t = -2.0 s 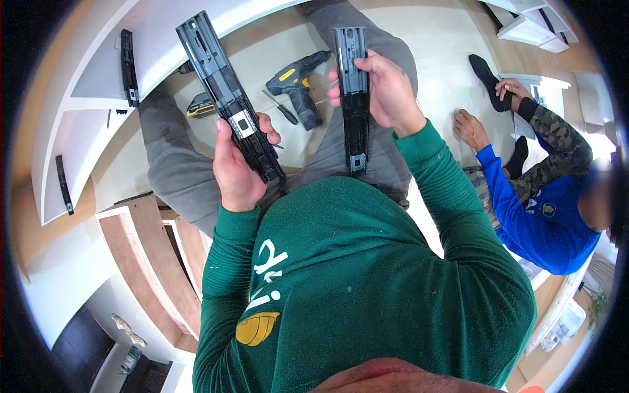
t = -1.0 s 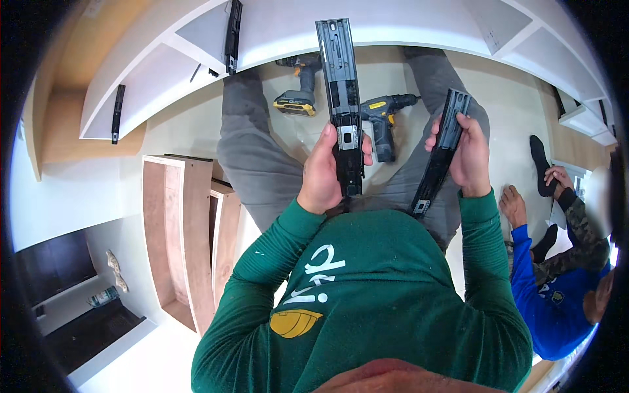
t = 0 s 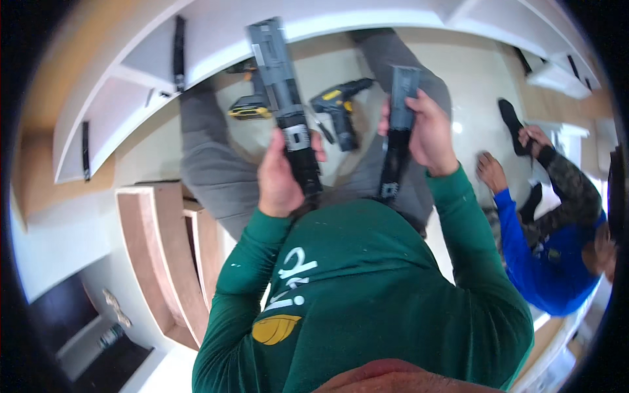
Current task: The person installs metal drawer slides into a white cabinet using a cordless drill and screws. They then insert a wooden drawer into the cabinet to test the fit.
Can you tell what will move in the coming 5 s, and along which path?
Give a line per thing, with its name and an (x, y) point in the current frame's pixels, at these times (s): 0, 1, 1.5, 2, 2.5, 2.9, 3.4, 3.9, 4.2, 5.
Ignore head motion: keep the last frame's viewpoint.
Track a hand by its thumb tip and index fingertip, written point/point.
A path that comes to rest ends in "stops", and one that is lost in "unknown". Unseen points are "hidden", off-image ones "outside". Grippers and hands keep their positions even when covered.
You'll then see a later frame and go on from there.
black metal drawer slide: (286, 110) (287, 114) (293, 110) (302, 104) (303, 92) (301, 92) (296, 92) (290, 88) (290, 85) (285, 81)
black metal drawer slide: (398, 136) (398, 134) (426, 114) (425, 106) (418, 97) (414, 108) (419, 106) (483, 115) (476, 123) (460, 120)
left hand: (271, 130)/(307, 129) (271, 129)/(306, 130) (279, 125)/(310, 128) (288, 117)/(319, 120) (287, 103)/(319, 108) (284, 103)/(316, 108) (279, 104)/(312, 107) (276, 101)/(308, 103) (274, 98)/(306, 100) (271, 94)/(306, 93)
right hand: (411, 98)/(393, 92) (410, 89)/(393, 92) (451, 70)/(430, 69) (440, 64)/(415, 61) (432, 59)/(403, 58) (433, 61)/(405, 60) (440, 56)/(413, 55) (507, 72)/(488, 66) (494, 87)/(480, 85) (463, 91)/(454, 101)

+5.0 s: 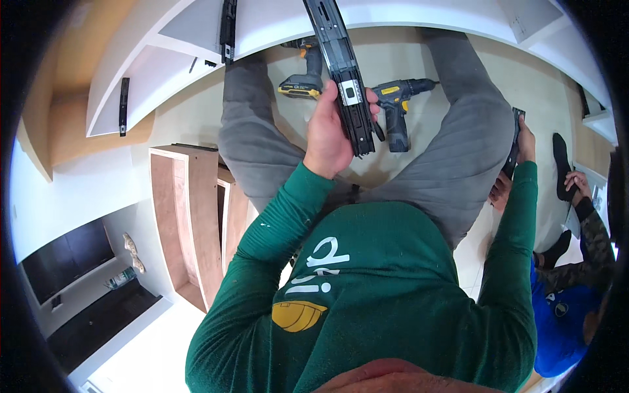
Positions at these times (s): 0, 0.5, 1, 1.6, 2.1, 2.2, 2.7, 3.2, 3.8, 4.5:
black metal drawer slide: (343, 70) (335, 77) (344, 78) (350, 87) (347, 84) (347, 84) (353, 87) (362, 86) (398, 74) (381, 67)
black metal drawer slide: (514, 145) (535, 148) (545, 165) (545, 165) (545, 165) (545, 165) (545, 165) (545, 165) (549, 166) (448, 101)
left hand: (325, 82)/(364, 88) (320, 88)/(351, 93) (327, 86)/(358, 92) (334, 94)/(364, 102) (334, 93)/(362, 100) (333, 93)/(361, 99) (338, 97)/(364, 104) (346, 93)/(370, 100) (385, 92)/(402, 91) (375, 93)/(390, 84)
right hand: (522, 114)/(512, 122) (538, 116)/(542, 129) (482, 60)/(485, 56) (476, 66)/(479, 61) (477, 67)/(481, 62) (478, 66)/(481, 62) (483, 68)/(486, 65) (556, 166)/(556, 160) (547, 165)/(547, 162) (447, 73)/(443, 71)

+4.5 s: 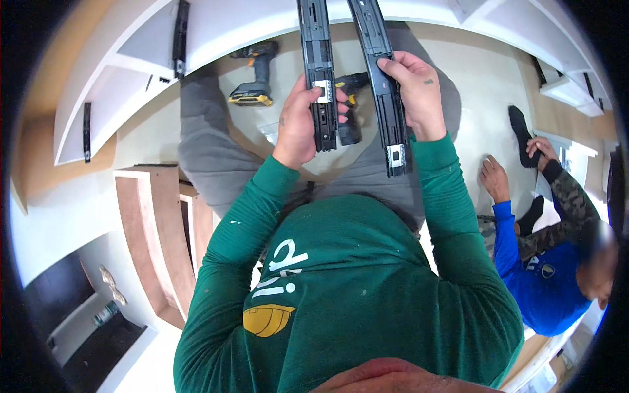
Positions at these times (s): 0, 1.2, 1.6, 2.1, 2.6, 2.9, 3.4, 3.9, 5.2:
black metal drawer slide: (318, 65) (291, 74) (284, 73) (287, 73) (286, 72) (289, 77) (275, 87) (262, 91) (248, 110)
black metal drawer slide: (383, 84) (375, 87) (380, 86) (386, 87) (404, 86) (411, 87) (496, 107) (471, 128) hidden
left hand: (315, 90)/(329, 79) (288, 94)/(301, 85) (280, 92)/(295, 85) (283, 93)/(297, 85) (281, 91)/(297, 84) (283, 93)/(298, 81) (272, 100)/(285, 88) (261, 104)/(272, 91) (250, 122)/(259, 115)
right hand: (382, 60)/(379, 59) (371, 63)/(371, 61) (375, 64)/(374, 62) (382, 64)/(380, 63) (403, 65)/(402, 67) (413, 68)/(412, 67) (503, 92)/(499, 88) (479, 116)/(476, 117) (505, 77)/(516, 81)

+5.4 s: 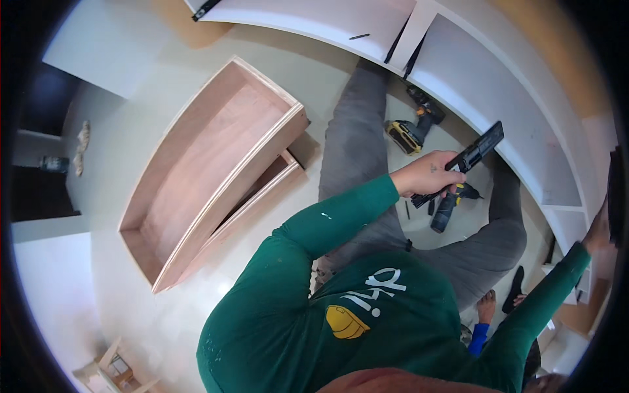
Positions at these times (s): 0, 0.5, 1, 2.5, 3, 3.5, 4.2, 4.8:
black metal drawer slide: (461, 164) (497, 188) (477, 185) (473, 174) (470, 178) (503, 181) (542, 184) (541, 186)
left hand: (464, 178)/(460, 179) (502, 210)/(483, 204) (479, 208)/(463, 208) (478, 192)/(466, 186) (471, 201)/(461, 195) (502, 181)/(500, 187) (539, 193)/(534, 191) (532, 179)/(529, 174)

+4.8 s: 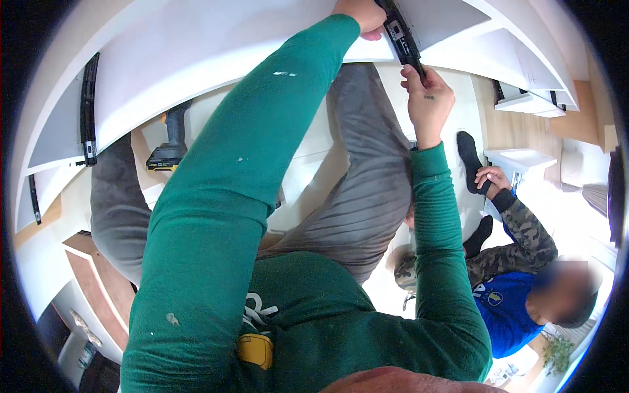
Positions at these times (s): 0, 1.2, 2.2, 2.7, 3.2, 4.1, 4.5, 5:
black metal drawer slide: (396, 29) (403, 27) (399, 7) (399, 9) outside (390, 3) (395, 9) (390, 5)
left hand: (376, 30)/(368, 27) (400, 13)/(391, 1) (159, 78)/(170, 47) (159, 75)/(172, 51) (163, 68)/(174, 46) (156, 62)/(170, 41) (162, 64)/(176, 43) (155, 68)/(169, 45)
right hand: (410, 67)/(409, 69) (409, 58)/(416, 64) (422, 56)/(429, 61) (421, 55)/(430, 63) (393, 17)/(396, 3) (420, 11)/outside (433, 44)/(406, 13) (432, 53)/(410, 28)

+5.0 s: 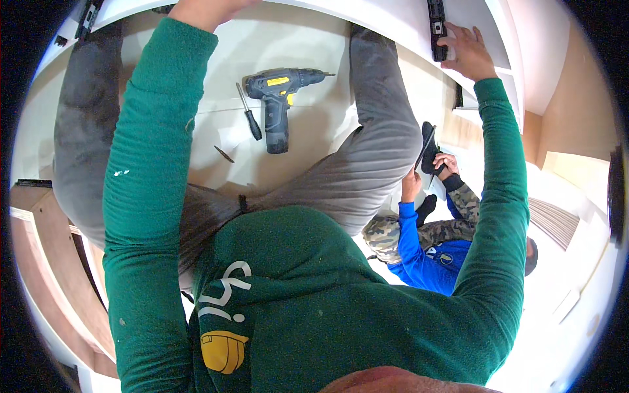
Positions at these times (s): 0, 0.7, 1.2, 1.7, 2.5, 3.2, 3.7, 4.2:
black metal drawer slide: (437, 22) (439, 25) (438, 27) (438, 30) (438, 32) (439, 30) (438, 32) (440, 36)
left hand: outside outside outside outside outside outside outside (214, 87)/(199, 85)
right hand: (450, 65)/(443, 43) (451, 69)/(446, 57) (447, 70)/(446, 63) (447, 59)/(442, 42) (439, 34)/(437, 26) (445, 15)/(446, 11) (431, 10)/(439, 2) (360, 55)/(355, 56)

